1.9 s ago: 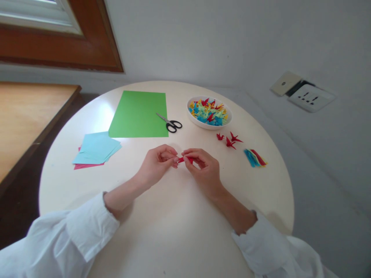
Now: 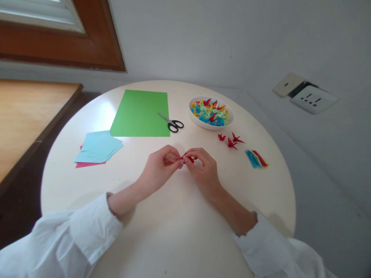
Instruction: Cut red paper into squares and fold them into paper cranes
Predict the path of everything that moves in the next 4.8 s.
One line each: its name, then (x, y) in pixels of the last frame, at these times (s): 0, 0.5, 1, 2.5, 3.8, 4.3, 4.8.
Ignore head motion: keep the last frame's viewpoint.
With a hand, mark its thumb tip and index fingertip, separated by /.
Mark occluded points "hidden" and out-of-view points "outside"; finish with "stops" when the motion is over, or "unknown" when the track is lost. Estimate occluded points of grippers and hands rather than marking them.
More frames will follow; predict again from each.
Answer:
left hand: (184, 161)/(179, 159) (179, 160)/(180, 158) (179, 158)/(179, 154) (177, 159)/(178, 159) (175, 162)/(179, 156) (177, 163)/(181, 157) (178, 163)/(186, 157)
right hand: (186, 157)/(184, 159) (184, 158)/(182, 157) (188, 157)/(185, 157) (182, 160)/(184, 161) (186, 157)/(189, 155) stops

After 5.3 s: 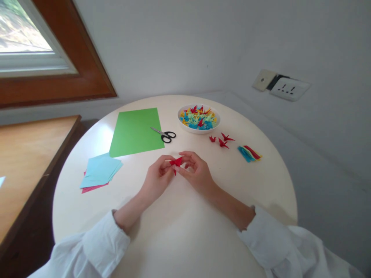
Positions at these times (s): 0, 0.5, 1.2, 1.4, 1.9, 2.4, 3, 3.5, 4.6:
red paper crane: (177, 163) (175, 162) (180, 164) (181, 166) (181, 168) (183, 168) (180, 168) stops
right hand: (175, 167)/(178, 155) (177, 166)/(181, 160) (181, 166)/(181, 166) (183, 169)/(181, 168) (186, 170)/(183, 172) (181, 170)/(183, 169) (180, 166)/(181, 168) (181, 168)/(181, 170) (182, 169)/(182, 171)

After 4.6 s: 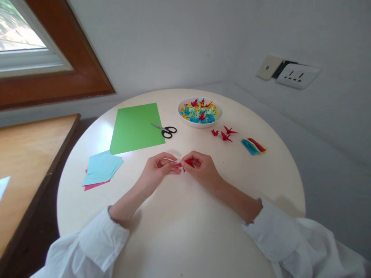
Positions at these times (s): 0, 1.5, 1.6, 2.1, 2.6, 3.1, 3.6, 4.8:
red paper crane: (181, 165) (180, 165) (180, 165) (177, 164) (176, 160) (174, 160) stops

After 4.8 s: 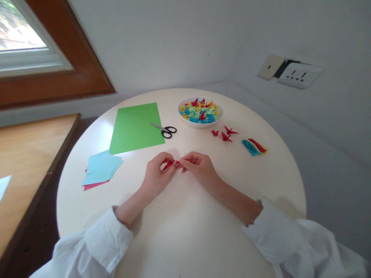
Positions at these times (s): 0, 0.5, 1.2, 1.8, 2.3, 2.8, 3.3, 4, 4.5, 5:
left hand: (176, 163)/(175, 164) (175, 163)/(177, 164) (173, 164)/(176, 163) (175, 163)/(176, 155) (177, 164)/(178, 156) (178, 161)/(175, 154) (178, 162)/(174, 159) (175, 162)/(177, 162) stops
right hand: (179, 162)/(182, 163) (178, 162)/(182, 157) (180, 162)/(181, 158) (180, 159)/(184, 156) (179, 160)/(183, 154) (181, 161)/(178, 157) (182, 159)/(179, 158) (181, 159)/(179, 160) stops

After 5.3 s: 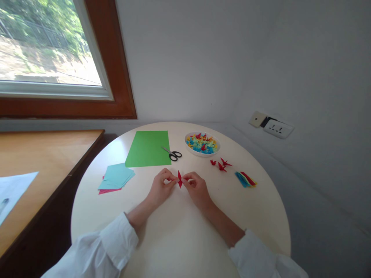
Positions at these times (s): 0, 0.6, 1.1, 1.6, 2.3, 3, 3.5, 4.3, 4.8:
left hand: (177, 179)/(178, 183) (182, 179)/(178, 177) (182, 179)/(180, 178) (180, 179)/(180, 178) (181, 180)/(179, 176) (182, 177)/(178, 173) (179, 177)/(176, 170) (177, 174)/(174, 170) (179, 175)/(178, 173)
right hand: (183, 179)/(182, 180) (182, 180)/(181, 179) (182, 180)/(183, 177) (178, 187)/(180, 173) (184, 181)/(184, 172) (186, 180)/(184, 174) (189, 176)/(188, 173) (183, 179)/(183, 172) (186, 176)/(183, 173)

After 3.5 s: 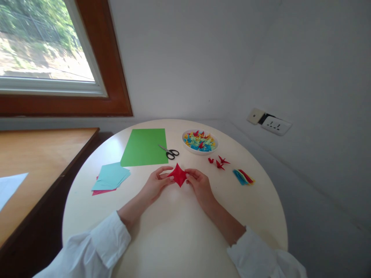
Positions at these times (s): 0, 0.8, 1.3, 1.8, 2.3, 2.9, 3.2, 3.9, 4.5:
right hand: (186, 175)/(185, 171) (180, 178)/(180, 171) (183, 175)/(180, 172) (182, 176)/(182, 170) (179, 178)/(182, 177) (178, 180)/(178, 179) (177, 180)/(178, 179) (179, 181)/(178, 172) (182, 177)/(181, 177)

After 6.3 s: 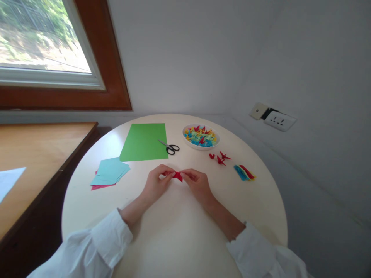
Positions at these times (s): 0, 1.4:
left hand: (174, 173)/(175, 174) (181, 173)/(178, 176)

